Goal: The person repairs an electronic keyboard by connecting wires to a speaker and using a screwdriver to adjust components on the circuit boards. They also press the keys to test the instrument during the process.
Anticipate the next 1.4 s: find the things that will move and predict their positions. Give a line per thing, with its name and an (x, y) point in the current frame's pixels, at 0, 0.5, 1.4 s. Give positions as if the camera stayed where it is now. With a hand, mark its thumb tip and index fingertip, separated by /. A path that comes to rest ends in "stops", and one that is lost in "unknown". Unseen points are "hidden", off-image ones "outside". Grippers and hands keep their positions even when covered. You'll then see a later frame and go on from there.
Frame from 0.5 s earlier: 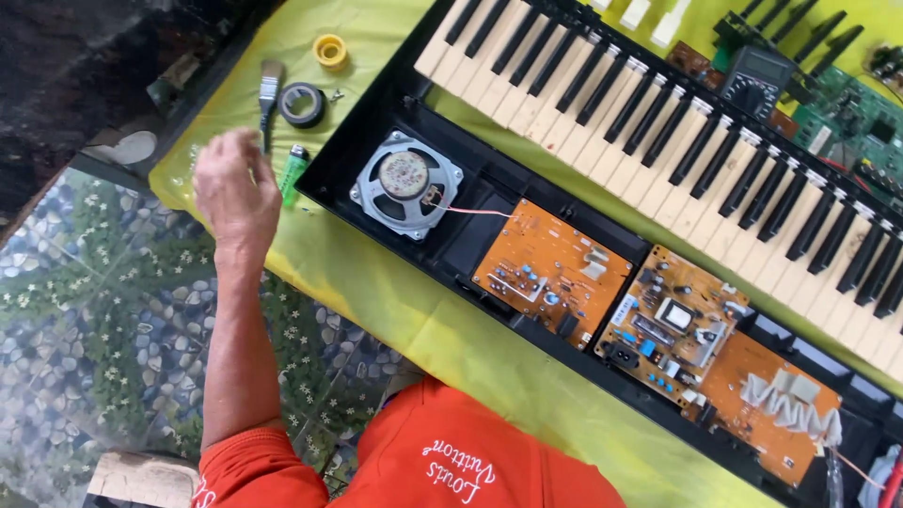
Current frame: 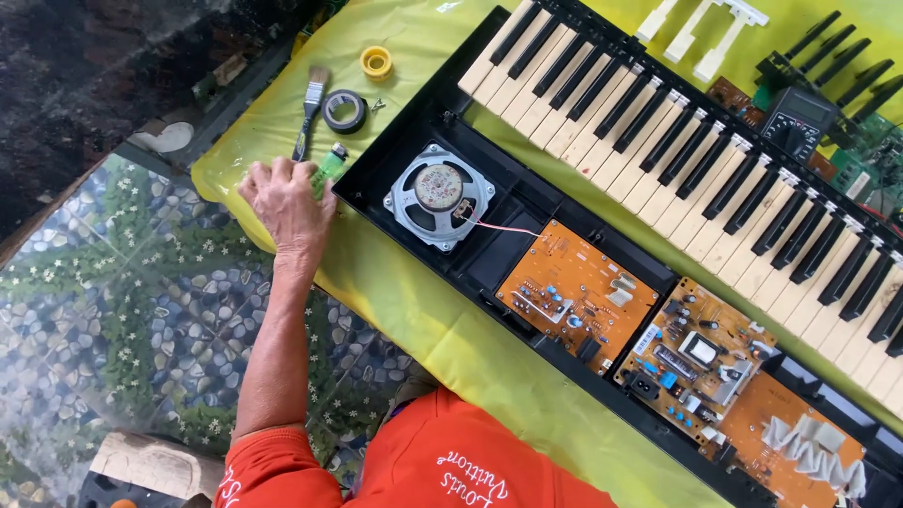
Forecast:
green lighter: (327, 168) (338, 169) (716, 399)
left hand: (325, 186)/(313, 174) (331, 188)/(314, 177) (721, 404)/(732, 406)

